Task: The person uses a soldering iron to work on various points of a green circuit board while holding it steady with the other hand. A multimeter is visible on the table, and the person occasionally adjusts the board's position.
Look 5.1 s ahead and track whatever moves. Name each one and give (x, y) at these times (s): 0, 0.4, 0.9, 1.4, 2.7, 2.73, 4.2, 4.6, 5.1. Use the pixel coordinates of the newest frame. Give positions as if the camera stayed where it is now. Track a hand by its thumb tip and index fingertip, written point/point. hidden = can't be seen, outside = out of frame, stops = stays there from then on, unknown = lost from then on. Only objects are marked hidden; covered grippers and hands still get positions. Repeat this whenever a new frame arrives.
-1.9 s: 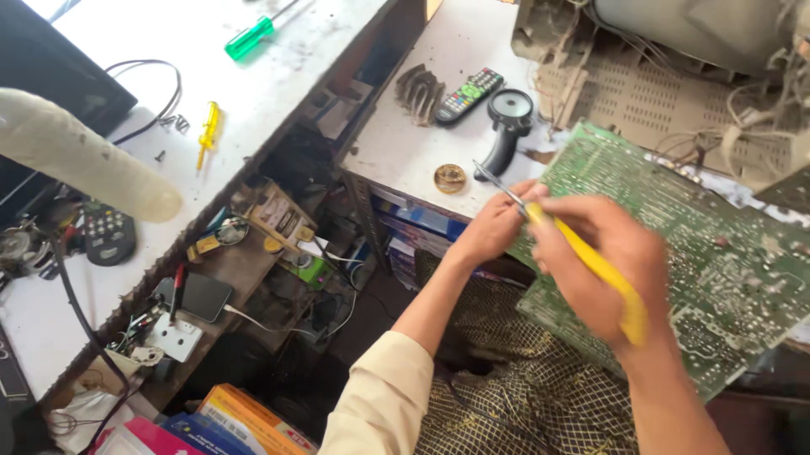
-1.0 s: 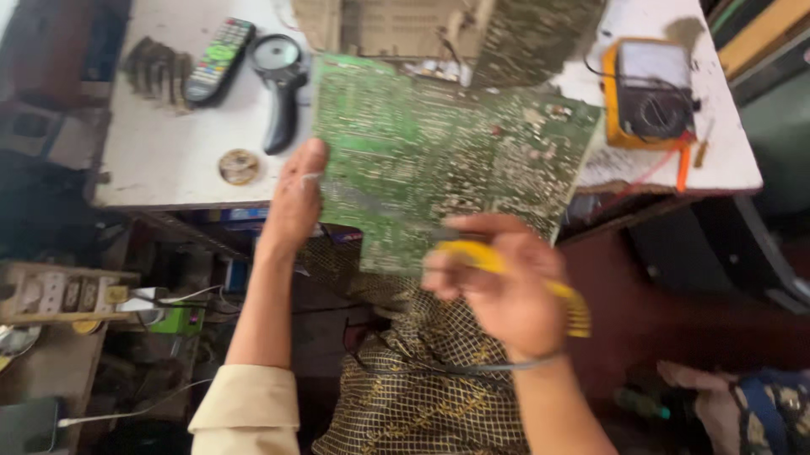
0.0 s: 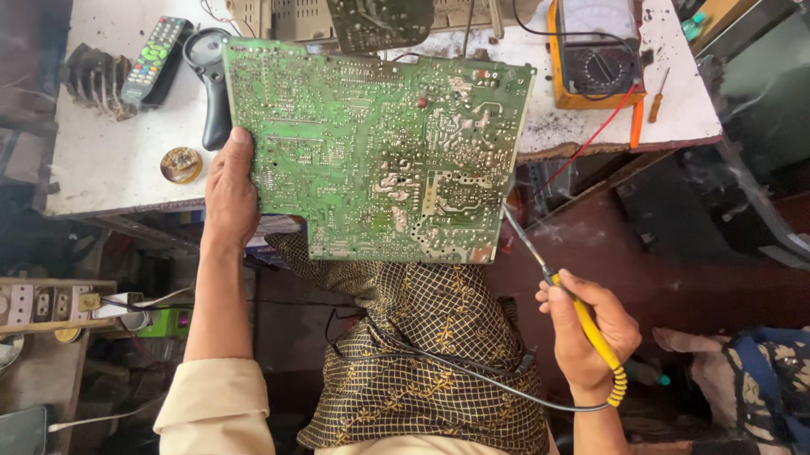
yellow soldering iron: (566, 293) (563, 290) (561, 288) (565, 332) (535, 327) (535, 327) (500, 310) stops
right hand: (557, 290)/(562, 275) (558, 289)/(562, 275) (564, 290)/(565, 275) (568, 330)/(567, 316) (526, 325)/(531, 310) (527, 324)/(532, 311) (487, 306)/(495, 289) (483, 307)/(489, 292) (490, 307)/(495, 290)

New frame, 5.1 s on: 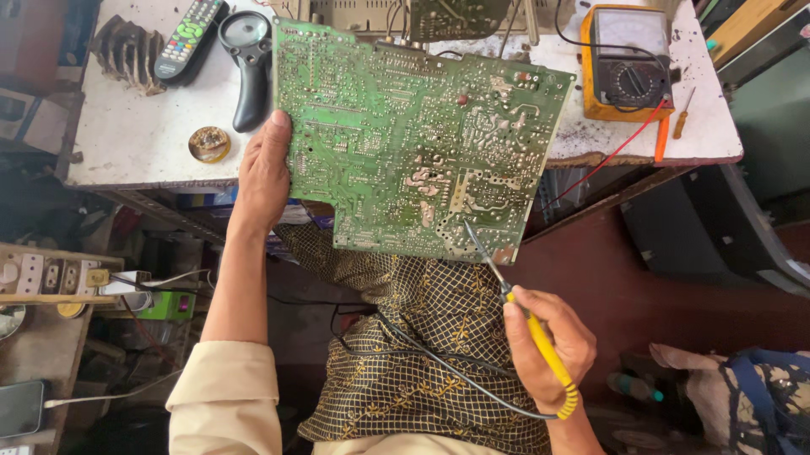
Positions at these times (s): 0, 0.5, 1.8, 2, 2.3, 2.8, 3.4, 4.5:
yellow soldering iron: (521, 310) (537, 287) (615, 218) (617, 219) (616, 260) (533, 316) (526, 309) (522, 308)
right hand: (513, 308)/(520, 291) (546, 287)/(539, 273) (633, 218)/(615, 212) (635, 216)/(621, 208) (639, 259)/(620, 250) (524, 311)/(529, 296) (516, 304)/(523, 291) (514, 303)/(521, 292)

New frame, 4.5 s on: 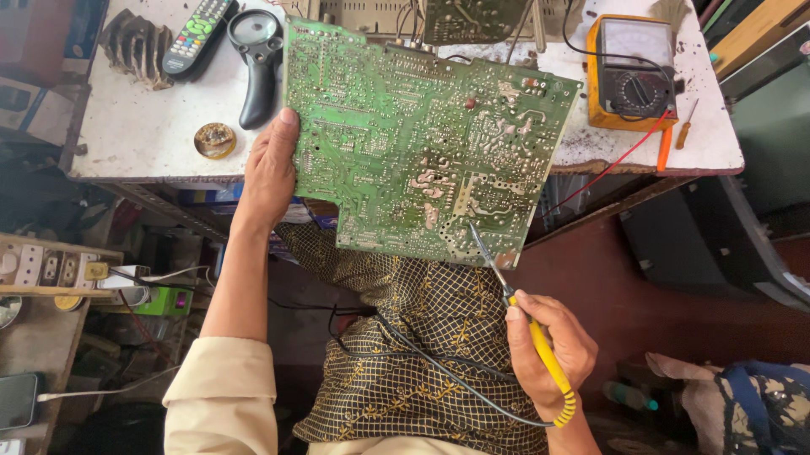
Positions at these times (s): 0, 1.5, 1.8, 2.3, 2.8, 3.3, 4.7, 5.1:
yellow soldering iron: (523, 312) (535, 297) (576, 288) (648, 211) (645, 201) (647, 195) (683, 104) (692, 86)
right hand: (515, 307)/(523, 296) (535, 298)/(533, 285) (594, 283)/(574, 274) (644, 196)/(641, 194) (636, 183)/(637, 180) (637, 176)/(638, 174) (702, 85)/(685, 87) (702, 66)/(691, 70)

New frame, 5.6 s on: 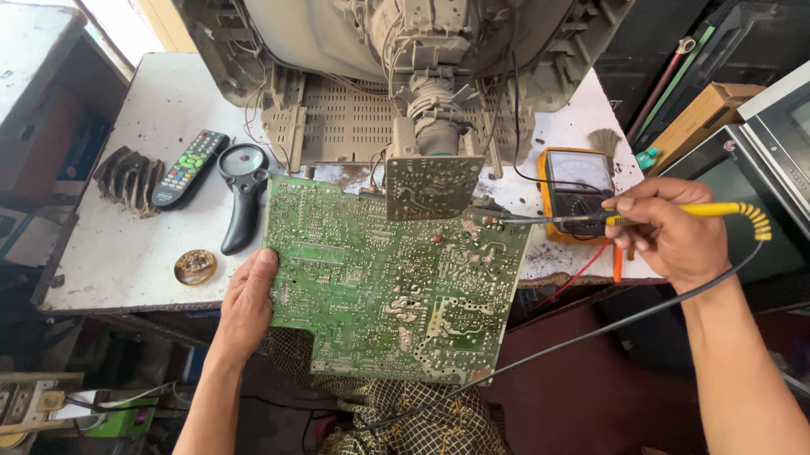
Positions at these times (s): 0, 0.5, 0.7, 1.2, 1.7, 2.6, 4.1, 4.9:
yellow soldering iron: (628, 219) (630, 169) (627, 165) (614, 150) (609, 147) (607, 145) (632, 147) (551, 330)
right hand: (630, 205)/(621, 206) (615, 170)/(602, 168) (611, 163)/(598, 164) (596, 152)/(587, 158) (584, 154)/(580, 159) (583, 150)/(580, 158) (611, 145)/(605, 152) (547, 319)/(552, 310)

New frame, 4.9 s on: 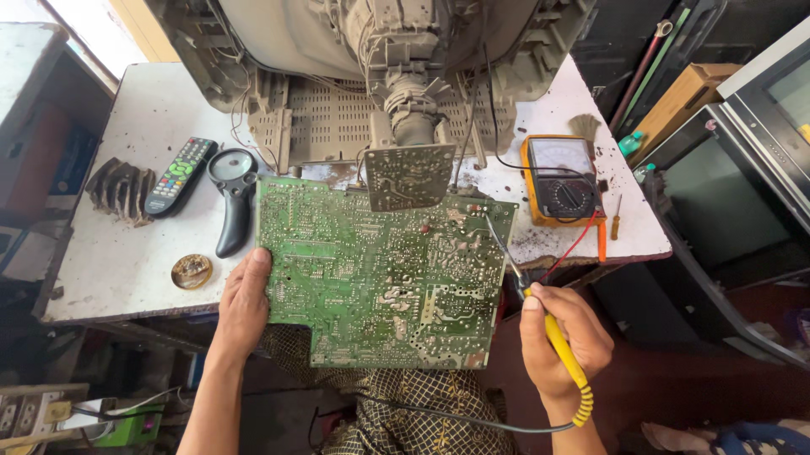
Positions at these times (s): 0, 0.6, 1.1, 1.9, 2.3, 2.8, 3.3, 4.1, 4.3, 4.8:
yellow soldering iron: (538, 307) (522, 307) (510, 307) (566, 298) (556, 292) (545, 303) (529, 307) (561, 301) (558, 294) (558, 291)
right hand: (534, 297)/(538, 288) (516, 295)/(524, 288) (503, 296)/(513, 290) (580, 287)/(572, 290) (570, 282)/(564, 285) (552, 293)/(546, 290) (528, 298)/(531, 290) (569, 287)/(563, 287) (568, 280)/(563, 286) (570, 279)/(564, 284)

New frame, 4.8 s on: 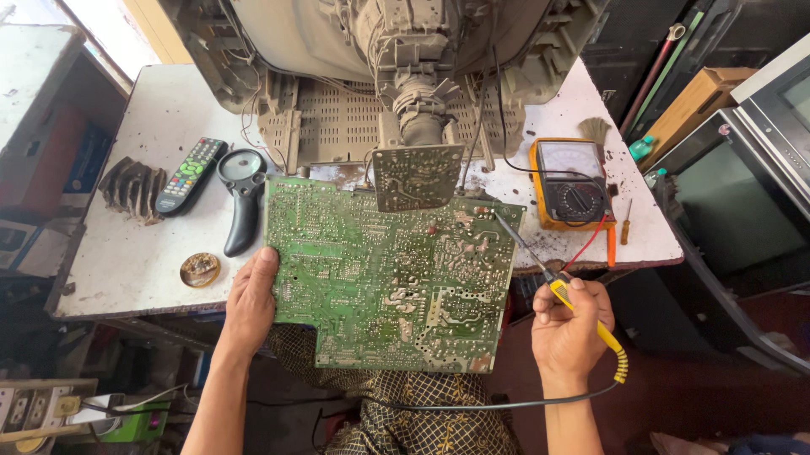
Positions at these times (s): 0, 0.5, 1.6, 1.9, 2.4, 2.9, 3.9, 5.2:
yellow soldering iron: (566, 296) (564, 300) (565, 301) (565, 302) (559, 297) (563, 292) (622, 218) (621, 228)
right hand: (578, 283)/(572, 289) (576, 285)/(570, 290) (577, 291)/(570, 294) (579, 293)/(570, 294) (572, 289)/(566, 295) (577, 286)/(568, 291) (632, 201)/(623, 206) (627, 213)/(615, 218)

